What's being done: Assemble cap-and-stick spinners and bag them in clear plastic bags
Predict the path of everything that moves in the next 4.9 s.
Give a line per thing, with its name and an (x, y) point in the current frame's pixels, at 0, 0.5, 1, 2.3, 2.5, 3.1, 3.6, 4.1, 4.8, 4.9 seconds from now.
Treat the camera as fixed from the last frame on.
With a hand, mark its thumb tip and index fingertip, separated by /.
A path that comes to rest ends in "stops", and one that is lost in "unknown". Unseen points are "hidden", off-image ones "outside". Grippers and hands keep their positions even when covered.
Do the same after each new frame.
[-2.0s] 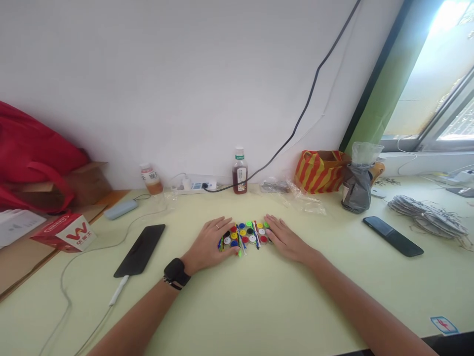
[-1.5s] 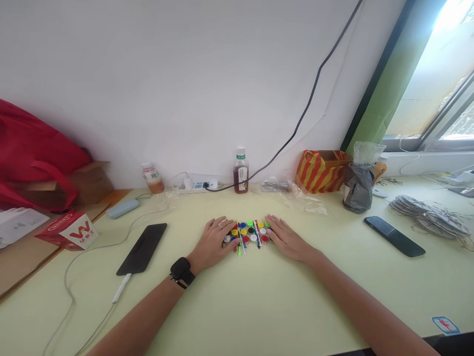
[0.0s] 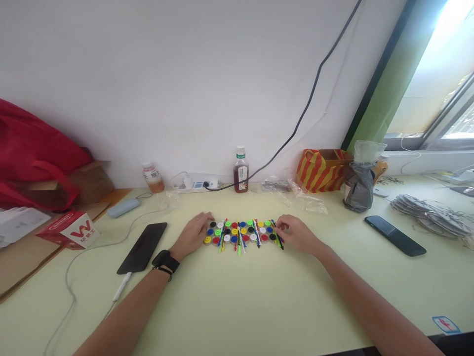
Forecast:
black plastic cap: (273, 237) (272, 235) (272, 233) (256, 263) (257, 264) (257, 269) (252, 259) stops
black plastic stick: (278, 235) (278, 235) (278, 235) (278, 235) (278, 235) (282, 230) (266, 240) (248, 263) (248, 262) (250, 258)
left hand: (208, 224)/(215, 222) (221, 225)/(225, 222) (258, 279)/(261, 280) (255, 271)/(257, 266) (256, 270)/(257, 266) (259, 277)/(262, 270) (259, 266)/(257, 259) (262, 269)/(263, 261) (258, 265)/(259, 256) (257, 264)/(257, 255)
right hand: (277, 229)/(279, 233) (276, 235)/(275, 236) (272, 235)/(274, 237) (282, 235)/(282, 238) (283, 237)/(283, 241) (280, 227)/(282, 231) (267, 241)/(269, 247) (263, 267)/(259, 265) (265, 263)/(261, 261) (266, 260)/(266, 262)

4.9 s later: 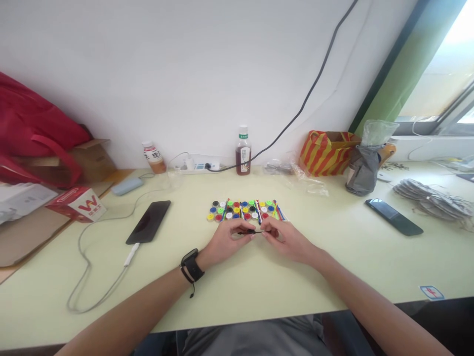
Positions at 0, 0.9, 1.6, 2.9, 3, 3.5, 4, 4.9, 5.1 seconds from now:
black plastic cap: (251, 231) (254, 233) (253, 237) (255, 229) (255, 229) (255, 228) (255, 231) (301, 188) (303, 211)
black plastic stick: (250, 232) (249, 238) (256, 238) (256, 236) (256, 234) (255, 237) (256, 240) (300, 186) (299, 207)
left hand: (257, 238)/(256, 231) (257, 241)/(258, 231) (258, 243)/(256, 239) (254, 234)/(251, 228) (254, 234)/(251, 228) (253, 231)/(254, 225) (255, 238)/(254, 229) (257, 245)/(259, 239) (257, 250)/(259, 249)
right hand: (265, 235)/(265, 237) (265, 235)/(267, 238) (264, 232)/(263, 233) (264, 231)/(264, 233) (261, 235)/(259, 230) (267, 232)/(260, 216) (258, 238)/(262, 240) (303, 195)/(301, 194) (307, 211)/(306, 216)

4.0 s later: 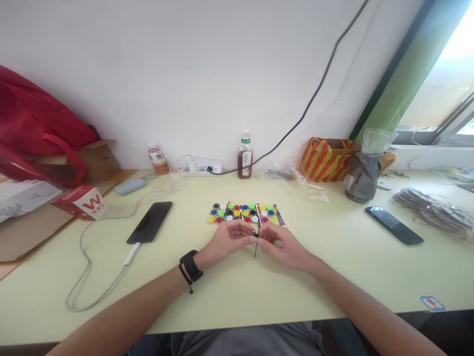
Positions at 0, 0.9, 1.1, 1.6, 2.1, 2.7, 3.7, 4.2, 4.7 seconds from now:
black plastic cap: (256, 234) (302, 193) (303, 216) hidden hidden (305, 216) stops
black plastic stick: (257, 240) (300, 190) (299, 212) (306, 213) stops
red plastic stick: (279, 216) (279, 216) (279, 216) (279, 216) (279, 216) (279, 216) (281, 210) (287, 201) (285, 210)
left hand: (256, 241)/(254, 232) (257, 249)/(259, 243) (257, 254)/(259, 252) (257, 255)/(259, 256) stops
right hand: (258, 241)/(262, 243) (304, 200)/(302, 199) (308, 217)/(306, 221) (284, 222)/(289, 227) (283, 223)/(285, 227) (279, 224)/(276, 225) (287, 221)/(287, 224) (295, 207)/(290, 206) (290, 212)/(284, 215)

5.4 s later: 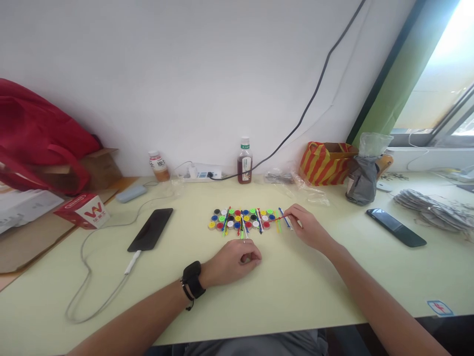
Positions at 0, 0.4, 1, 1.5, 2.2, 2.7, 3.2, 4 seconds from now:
red plastic stick: (284, 217) (279, 227) (263, 238) (258, 244) (254, 242) (257, 245) (261, 251) (259, 240)
red plastic cap: (266, 225) (268, 239) (251, 243) (254, 242) (253, 242) (255, 245) (261, 247) (257, 239)
left hand: (258, 262)/(260, 264) (259, 262)/(261, 251) (258, 249)/(257, 245) (260, 248)/(261, 244) (257, 247)/(255, 241) (258, 250)/(255, 247) (262, 256)/(261, 252) (258, 242)/(255, 236)
right hand: (291, 218)/(284, 220) (289, 223)/(283, 228) (269, 234)/(268, 236) (267, 241)/(264, 245) (261, 243)/(257, 238) (266, 237)/(263, 232) (266, 234)/(263, 231) (266, 243)/(284, 253)

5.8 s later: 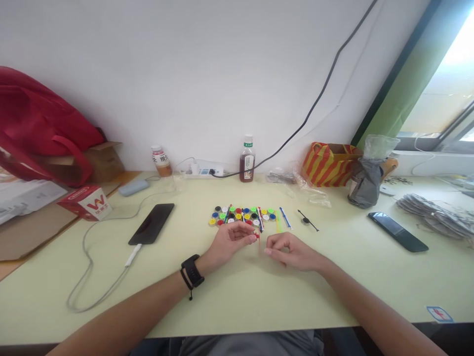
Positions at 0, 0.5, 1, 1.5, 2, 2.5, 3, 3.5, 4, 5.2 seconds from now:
red plastic stick: (259, 240) (260, 238) (263, 245) (286, 227) (299, 216) hidden hidden hidden hidden (305, 220)
red plastic cap: (258, 237) (259, 239) (260, 239) (286, 229) (302, 222) hidden hidden hidden hidden (303, 220)
blue plastic stick: (285, 218) (285, 218) (285, 218) (285, 218) (285, 218) (285, 218) (283, 209) (282, 205) (285, 212) (263, 235)
blue plastic cap: hidden hidden hidden (272, 217) (272, 217) (272, 217) (272, 217) (272, 217) (272, 217) (256, 245)
left hand: (257, 240)/(255, 234) (259, 243)/(256, 237) (260, 247)/(255, 241) (260, 242)/(261, 253) (262, 245)/(261, 255) (261, 245)/(260, 256) (262, 247)/(260, 258) (263, 248)/(260, 258) (262, 248)/(260, 259) (260, 253)/(257, 248)
right hand: (264, 252)/(279, 266) (262, 246)/(261, 242) (262, 245)/(265, 253) (312, 224)/(315, 231) (304, 225)/(306, 229) (293, 219)/(300, 224) (291, 218)/(292, 222) (286, 213)/(288, 220) (294, 212)/(292, 214) (273, 227)/(268, 233)

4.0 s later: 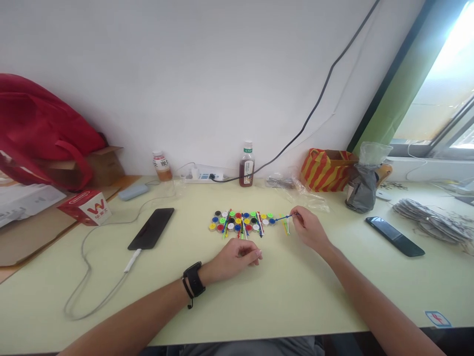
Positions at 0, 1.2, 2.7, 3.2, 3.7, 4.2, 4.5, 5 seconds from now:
blue plastic stick: (285, 217) (265, 239) (253, 249) (259, 249) (260, 244) (260, 244) (261, 246) (265, 255)
blue plastic cap: (272, 222) (257, 250) (254, 248) (260, 245) (257, 240) (258, 241) (259, 243) (262, 250)
left hand: (263, 253)/(261, 264) (261, 258)/(257, 253) (259, 254)/(259, 250) (259, 252)/(260, 247) (258, 246)/(256, 238) (258, 246)/(255, 239) (259, 251)/(255, 243) (264, 263)/(262, 249)
right hand: (294, 216)/(291, 218) (273, 231)/(268, 238) (266, 248)/(263, 252) (268, 239)/(263, 238) (270, 242)/(263, 221) (264, 244)/(271, 251) (261, 248)/(263, 250) (262, 248)/(271, 258)

